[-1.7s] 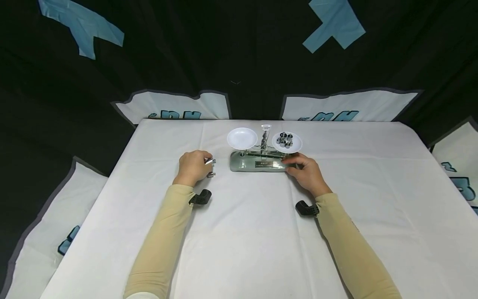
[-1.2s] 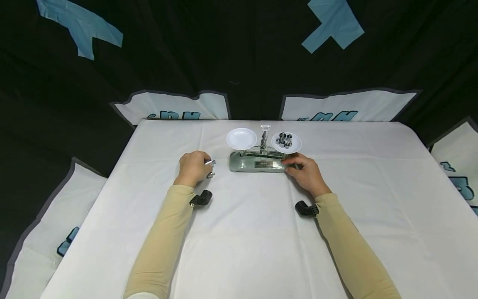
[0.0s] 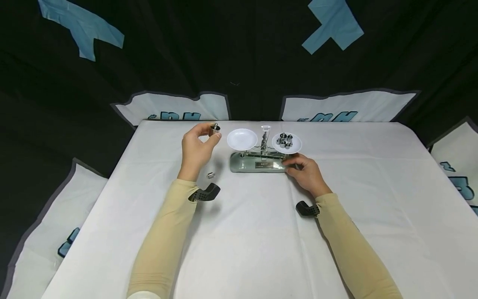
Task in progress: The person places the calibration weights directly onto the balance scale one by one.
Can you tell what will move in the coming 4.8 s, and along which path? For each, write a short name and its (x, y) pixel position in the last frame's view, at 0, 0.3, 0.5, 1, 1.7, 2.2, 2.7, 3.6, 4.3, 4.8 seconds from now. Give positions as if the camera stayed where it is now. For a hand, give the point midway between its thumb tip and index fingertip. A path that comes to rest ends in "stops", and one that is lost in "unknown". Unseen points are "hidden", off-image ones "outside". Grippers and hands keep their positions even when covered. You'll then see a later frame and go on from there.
large steel calibration weight: (216, 128) (230, 123) (234, 122) (245, 128) (250, 133) stops
left hand: (212, 129) (225, 124) (228, 124) (240, 130) (245, 134) (244, 134) (241, 126) (193, 133) (202, 161) (207, 172)

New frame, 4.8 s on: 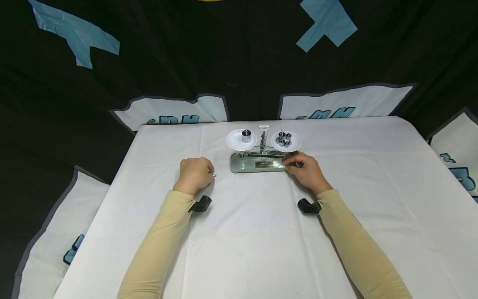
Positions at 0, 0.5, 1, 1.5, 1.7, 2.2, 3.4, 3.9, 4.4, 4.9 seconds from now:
small steel calibration weight: (214, 175) hidden hidden hidden hidden (210, 161) (226, 133) (236, 136) stops
left hand: (207, 174) (208, 176) (207, 176) (208, 175) (208, 174) (208, 162) (221, 132) (231, 136) stops

